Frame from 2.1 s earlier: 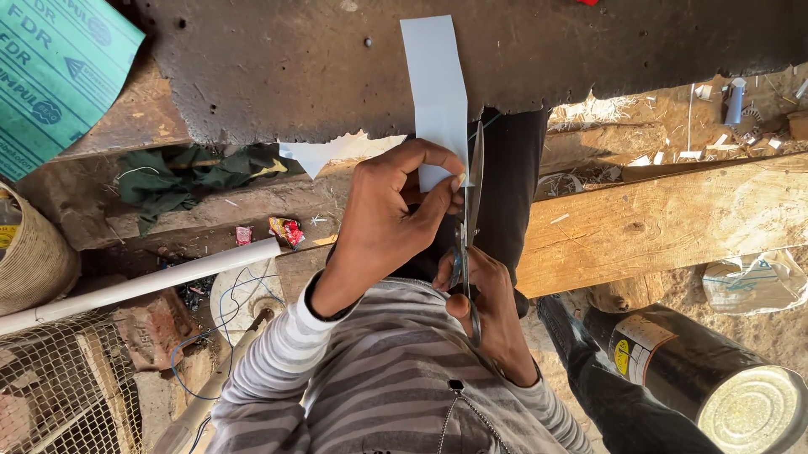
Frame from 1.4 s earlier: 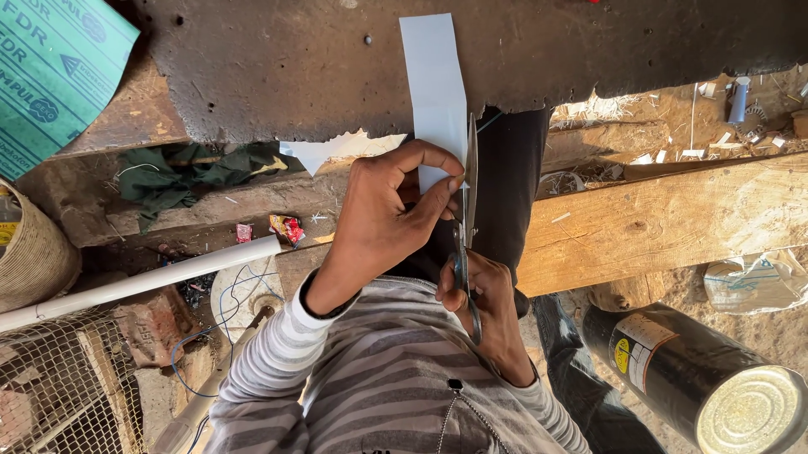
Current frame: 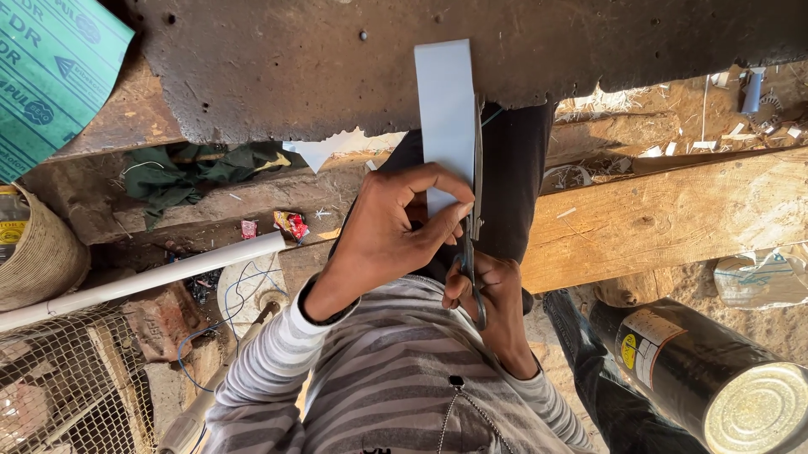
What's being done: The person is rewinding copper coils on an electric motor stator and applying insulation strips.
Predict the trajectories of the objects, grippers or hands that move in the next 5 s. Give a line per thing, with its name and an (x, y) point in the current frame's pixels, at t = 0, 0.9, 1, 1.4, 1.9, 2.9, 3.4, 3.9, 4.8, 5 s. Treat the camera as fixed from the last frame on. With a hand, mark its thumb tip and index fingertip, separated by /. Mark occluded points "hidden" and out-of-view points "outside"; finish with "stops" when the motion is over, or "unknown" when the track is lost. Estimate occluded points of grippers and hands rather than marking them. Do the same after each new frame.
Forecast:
white insulation strip: (447, 126) (396, 126) (402, 110) (416, 47) (446, 43) (461, 41) (468, 45) (464, 36) (476, 46) (469, 45)
large scissors with blue handles: (472, 227) (554, 66) (564, 63) (568, 97) (498, 150) (499, 161) (495, 151) (504, 160) (498, 155) (497, 155)
left hand: (465, 208)/(467, 204) (466, 148)/(473, 118) (458, 123)/(459, 105) (485, 55)/(478, 4) (501, 51)/outside (507, 46)/outside (508, 56)/(520, 5) (500, 43)/outside (506, 61)/(520, 6) (502, 54)/(519, 5)
right hand: (445, 277)/(453, 289) (485, 158)/(488, 161) (488, 152)/(489, 155) (506, 191)/(506, 175) (462, 227)/(465, 220) (472, 235)/(466, 224) (454, 218)/(466, 224) (469, 221)/(467, 225) (456, 216)/(466, 228) (460, 215)/(463, 229)

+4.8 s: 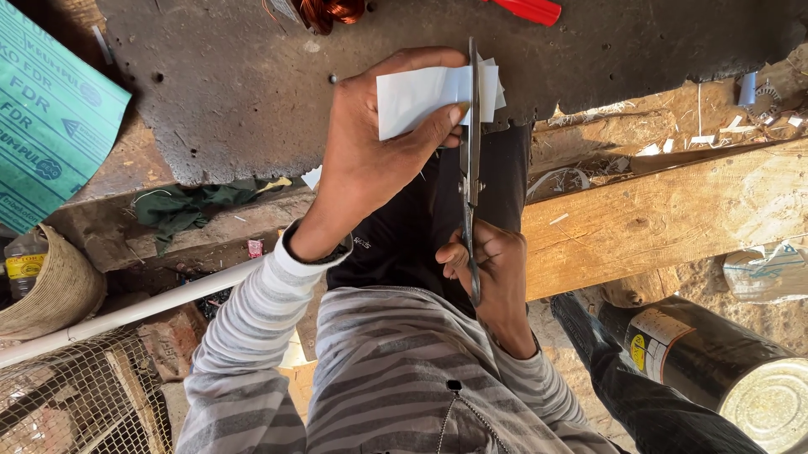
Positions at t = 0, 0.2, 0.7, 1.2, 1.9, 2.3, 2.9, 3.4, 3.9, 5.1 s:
white insulation strip: (429, 98) (421, 100) (434, 77) (460, 185) (433, 145) (426, 108) (438, 138) (439, 113) (438, 103) hidden
large scissors with blue handles: (471, 184) (470, 184) (482, 192) (565, 155) (589, 112) (479, 207) (473, 222) (462, 217) (463, 189) (674, 30)
left hand: (459, 109)/(464, 62) (453, 105)/(462, 63) (449, 98)/(445, 56) (467, 189)/(485, 133) (464, 154)/(479, 119) (457, 122)/(452, 72) (463, 149)/(472, 110) (457, 120)/(457, 82) (456, 116)/(462, 74) (216, 21)/outside
right hand: (435, 245)/(448, 254) (439, 243)/(445, 254) (454, 264)/(450, 251) (483, 211)/(488, 205) (483, 169)/(483, 165) (453, 288)/(450, 257) (438, 271)/(445, 283) (428, 275)/(444, 261) (427, 249)/(445, 249) (446, 119)/(532, 4)

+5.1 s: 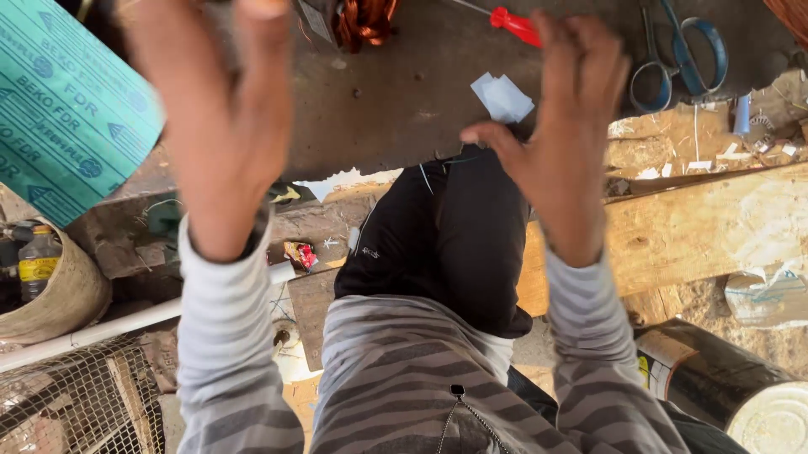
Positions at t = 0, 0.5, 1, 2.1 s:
motor stator with copper windings: (347, 20) (321, 59) (290, 106) (321, 115)
red-handled screwdriver: (510, 23) (510, 23) hidden (393, 214)
right hand: (465, 129)/(548, 28) (747, 21)/(753, 37) (552, 3)/(558, 7) (414, 218)/(396, 188)

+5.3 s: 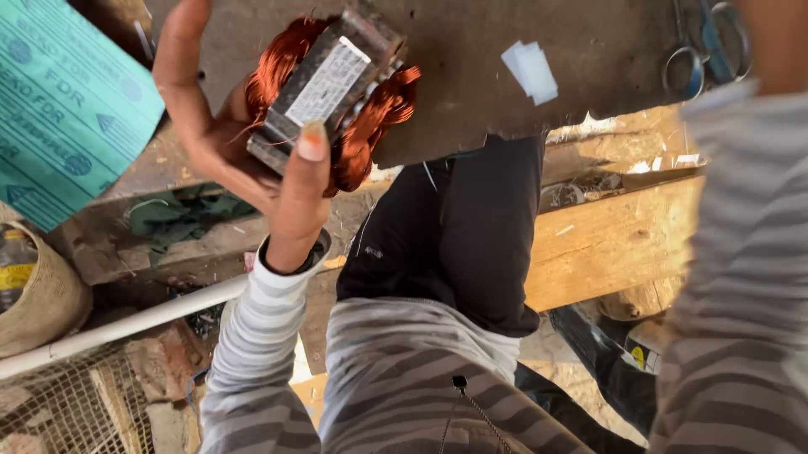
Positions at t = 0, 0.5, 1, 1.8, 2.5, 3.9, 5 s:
motor stator with copper windings: (331, 95) (335, 99) (335, 99) (335, 99) (335, 99) (348, 103) (335, 104)
loose copper wire coil: hidden hidden hidden (463, 304) (552, 224) (529, 92) (535, 109)
left hand: (303, 126)/(191, 18) (340, 273)/(272, 208) (584, 301)/(564, 187) (389, 261)/(401, 292) (282, 182)/(160, 103) (230, 118)/(261, 53) (294, 105)/(291, 90)

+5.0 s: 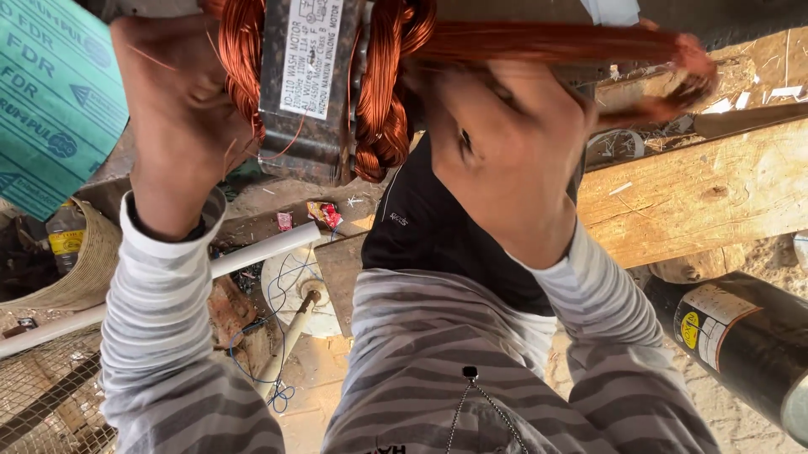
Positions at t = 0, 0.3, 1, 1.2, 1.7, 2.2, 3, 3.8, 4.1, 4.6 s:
motor stator with copper windings: (316, 69) (322, 72) (309, 61) (302, 68) (297, 59) (317, 69) stops
loose copper wire coil: (555, 66) (563, 53) (532, 102) (532, 102) (532, 102) (532, 102) (554, 82) (561, 73) (569, 72) (568, 63)
small white insulation piece: hidden hidden hidden (631, 8) (652, 45) (661, 48) hidden hidden hidden hidden
left hand: (281, 72)/(272, 54) (265, 75)/(276, 58) (346, 177)/(306, 93) (331, 188)/(297, 92) (332, 187)/(287, 75) (350, 183)/(307, 71) (356, 179)/(309, 61) (356, 180)/(311, 64) (354, 186)/(318, 67) (354, 185)/(321, 72)
right hand: (433, 84)/(434, 79) (448, 86)/(431, 76) (768, 15)/outside (714, 45)/(656, 13) (672, 71)/(671, 59) (687, 85)/(683, 39) (432, 102)/(426, 89) (422, 92)/(414, 73) (420, 88)/(414, 69) (412, 84)/(411, 60)

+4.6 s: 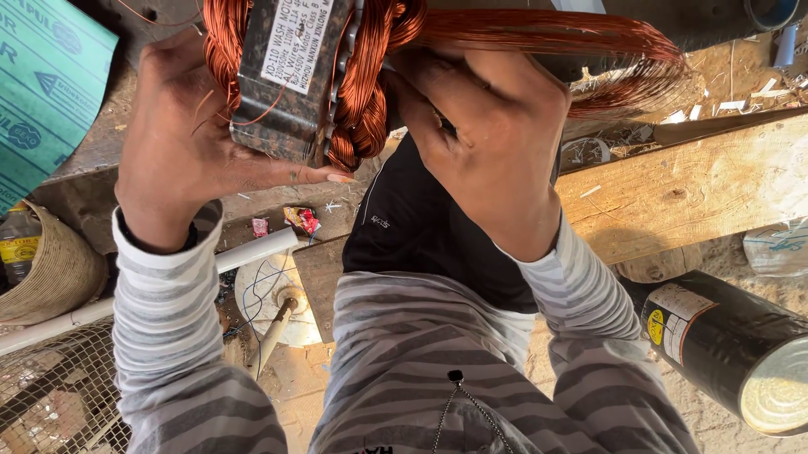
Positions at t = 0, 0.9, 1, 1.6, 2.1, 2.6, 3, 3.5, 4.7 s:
motor stator with copper windings: (303, 63) (305, 63) (301, 60) (302, 70) (294, 59) (266, 68) (288, 60) (292, 68) (298, 68)
loose copper wire coil: (553, 57) (544, 62) (549, 53) (534, 73) (550, 68) (443, 83) (430, 115) (452, 158) (466, 171)
left hand: (339, 181)/(307, 64) (337, 186)/(306, 74) (337, 182)/(306, 70) (342, 189)/(296, 66) (333, 170)/(234, 24) (262, 79)/outside (217, 53)/(206, 41) (219, 112)/(218, 83) (239, 104)/(239, 85)
right hand: (400, 78)/(398, 53) (405, 72)/(410, 74) (402, 73)/(404, 71) (418, 80)/(403, 63) (416, 127)/(395, 106) (449, 42)/(475, 35) (431, 63)/(423, 53) (401, 91)/(386, 79) (393, 110)/(387, 101)

